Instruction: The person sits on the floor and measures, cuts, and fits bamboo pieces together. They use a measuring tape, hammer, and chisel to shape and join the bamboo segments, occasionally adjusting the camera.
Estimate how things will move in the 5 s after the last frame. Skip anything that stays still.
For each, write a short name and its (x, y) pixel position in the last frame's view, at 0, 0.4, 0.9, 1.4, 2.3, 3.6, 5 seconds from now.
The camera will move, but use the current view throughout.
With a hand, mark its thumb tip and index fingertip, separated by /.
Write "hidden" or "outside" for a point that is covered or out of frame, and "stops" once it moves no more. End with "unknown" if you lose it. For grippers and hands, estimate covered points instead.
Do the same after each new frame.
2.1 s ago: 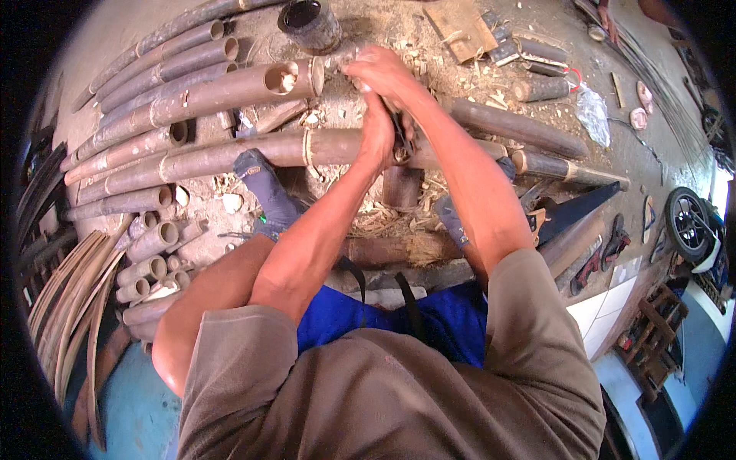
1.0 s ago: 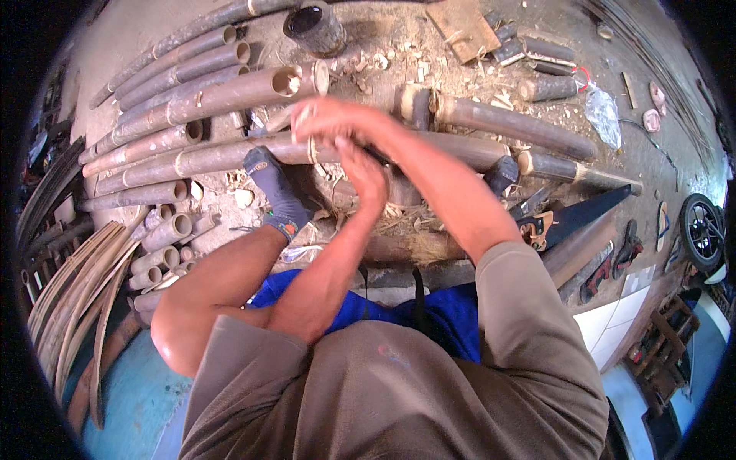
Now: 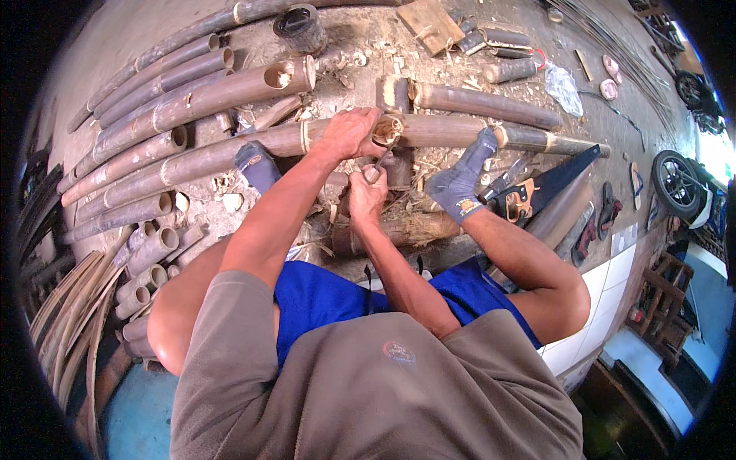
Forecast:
curved carving knife with wooden handle: (374, 171) (391, 172) (417, 157) (418, 174) (383, 174) (352, 152) (412, 140)
left hand: (387, 156)/(379, 112) (403, 152)/(375, 116) (410, 140)/(377, 121) (380, 154)/(360, 117) (372, 154)/(367, 115) (368, 138)/(364, 117) (395, 147)/(368, 119)
right hand: (357, 173)/(365, 168) (374, 180)/(379, 171) (408, 173)/(411, 170) (411, 175)/(414, 167) (367, 179)/(374, 178) (360, 121)/(357, 129) (410, 156)/(417, 154)

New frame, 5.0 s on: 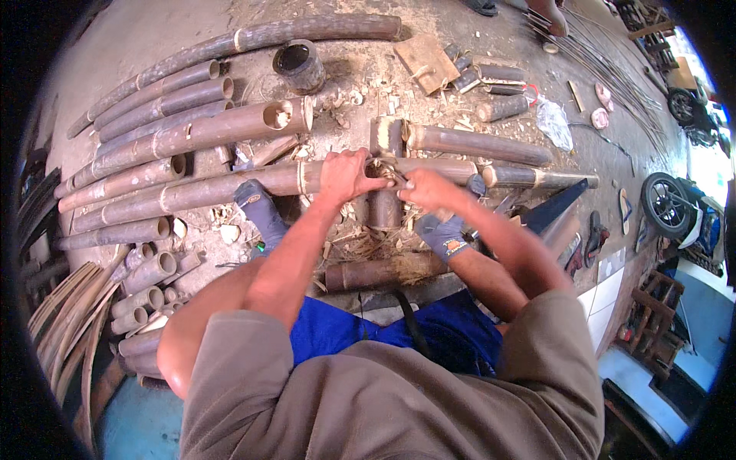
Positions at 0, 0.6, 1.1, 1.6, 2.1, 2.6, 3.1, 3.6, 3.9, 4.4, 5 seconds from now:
curved carving knife with wooden handle: (403, 181) (336, 204) (394, 228) (433, 100) (363, 134) (419, 144) (387, 131) (427, 155) (414, 214) (396, 210) (383, 208)
left hand: (387, 188)/(361, 158) (345, 180)/(342, 162) (366, 194)/(351, 158) (423, 90)/(414, 113) (329, 125)/(368, 132) (423, 120)/(422, 160) (384, 113)/(380, 141) (408, 126)/(416, 151) (418, 115)/(406, 113) (390, 191)/(364, 159) (364, 197)/(350, 161)
right hand: (400, 197)/(407, 193) (348, 163)/(342, 173) (384, 190)/(388, 192) (430, 89)/(422, 89) (317, 120)/(321, 113) (427, 107)/(429, 108) (375, 90)/(377, 92) (419, 145)/(431, 130) (395, 219)/(406, 207) (384, 215)/(389, 207) (369, 220)/(372, 215)

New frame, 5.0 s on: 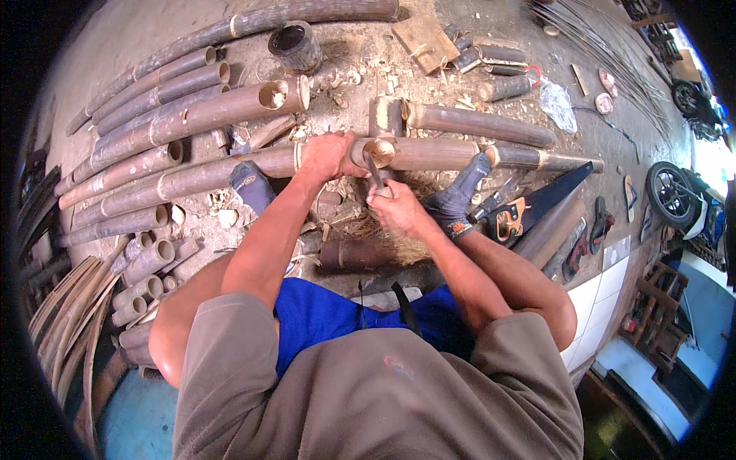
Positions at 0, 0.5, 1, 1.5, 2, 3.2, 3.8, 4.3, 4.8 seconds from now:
curved carving knife with wooden handle: (381, 185) (366, 219) (363, 214) (373, 226) stops
chisel with round wooden handle: (220, 138) (220, 138) (220, 138) (220, 138) (220, 138) (220, 138) (239, 141) (227, 98) (240, 28)
short frayed bamboo mallet: (379, 253) (379, 253) (379, 253) (379, 253) (379, 253) (381, 263) (380, 262) (379, 265) (431, 196)
left hand: (361, 177)/(347, 142) (362, 176)/(352, 138) (352, 172)/(346, 137) (259, 128)/(241, 131) (216, 140)/(205, 148) (212, 145)/(191, 149) (242, 153)/(241, 132) (236, 103)/(225, 75) (238, 14)/(215, 17)
right hand: (367, 200)/(370, 195) (359, 237)/(370, 226) (370, 228)/(372, 206) (402, 249)/(416, 235) (418, 243)/(414, 233) (414, 257)/(417, 259) (410, 257)/(413, 258) (405, 272)/(417, 262) (449, 217)/(434, 206)

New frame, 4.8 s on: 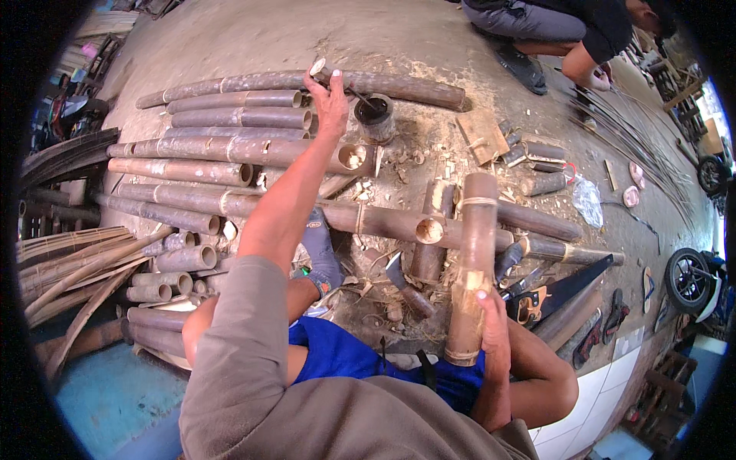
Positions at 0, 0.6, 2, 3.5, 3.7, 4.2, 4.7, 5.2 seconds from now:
chisel with round wooden handle: (338, 86) (340, 105) (432, 191) hidden hidden (437, 200) (434, 194) (432, 203)
short frayed bamboo mallet: (473, 270) (528, 296) (493, 180) (428, 243) (447, 253) (496, 235) (495, 211) (476, 192)
left hand: (339, 73)/(317, 67) (309, 84)/(321, 83) (452, 186)/(445, 184) (423, 226)/(430, 215) (438, 216)/(444, 208) (458, 196)/(450, 189) (456, 191)/(448, 187) (452, 201)/(444, 190)
right hand: (480, 293)/(468, 283) (521, 321)/(495, 299) (509, 209)/(532, 179) (434, 294)/(461, 240) (441, 293)/(473, 246) (490, 272)/(519, 237) (496, 232)/(523, 188) (479, 216)/(494, 158)

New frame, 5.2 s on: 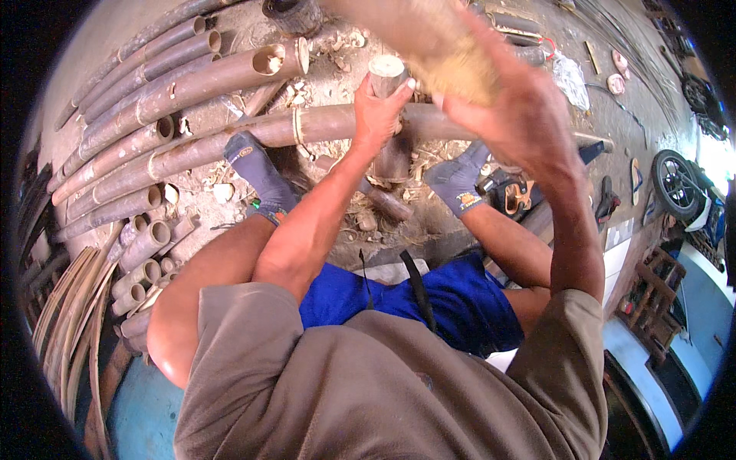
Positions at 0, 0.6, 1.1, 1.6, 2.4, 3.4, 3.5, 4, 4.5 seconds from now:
chisel with round wooden handle: (385, 87) hidden hidden (388, 81) (402, 84) (396, 90) (406, 88) (404, 125) (386, 67)
short frayed bamboo mallet: (449, 58) (411, 97) (404, 148) (455, 139) (492, 130) (449, 89) (493, 93) (448, 121) (492, 143)
left hand: (411, 81)/(399, 70) (418, 103)/(407, 82) (404, 125)/(409, 106) (409, 87)/(400, 78) (430, 88)/(418, 80) (426, 96)/(416, 85) (427, 100)/(418, 86) (434, 135)/(432, 109) (408, 68)/(395, 60)
right hand: (453, 97)/(465, 19) (435, 144)/(434, 68) (427, 206)/(458, 125) (450, 204)/(491, 141) (482, 179)/(522, 120) (460, 138)/(485, 68) (455, 141)/(487, 70) (444, 189)/(484, 118) (478, 192)/(518, 143)

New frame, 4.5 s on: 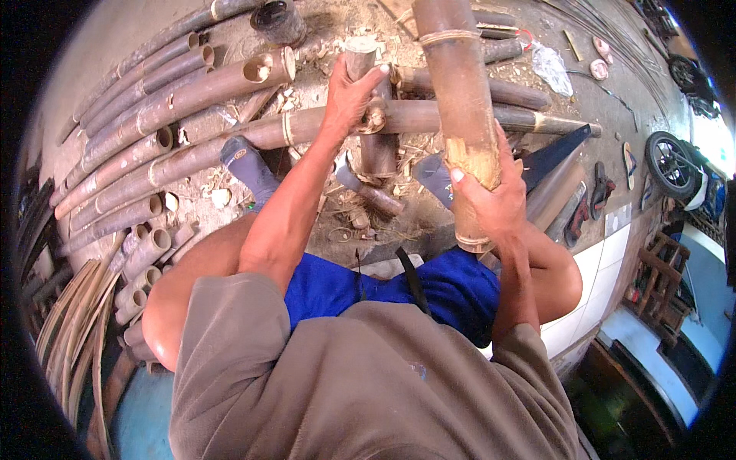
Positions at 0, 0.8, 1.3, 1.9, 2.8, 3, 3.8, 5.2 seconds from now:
chisel with round wooden handle: (361, 69) (371, 78) (379, 105) (386, 111) (354, 106) (333, 124) (260, 3) (411, 148)
short frayed bamboo mallet: (465, 124) (455, 79) (421, 104) (470, 137) (452, 165) (457, 176) (459, 163) (470, 188)
left hand: (381, 66)/(369, 61) (387, 79)/(378, 78) (405, 114)/(399, 92) (403, 116)/(396, 103) (348, 111)/(346, 92) (329, 129)/(333, 107) outside (420, 161)/(416, 140)
right hand: (455, 171)/(491, 122) (418, 118)/(451, 57) (413, 160)/(448, 88) (435, 184)/(489, 130) (435, 210)/(471, 165) (442, 218)/(478, 176) (441, 211)/(479, 168) (437, 245)/(476, 202)

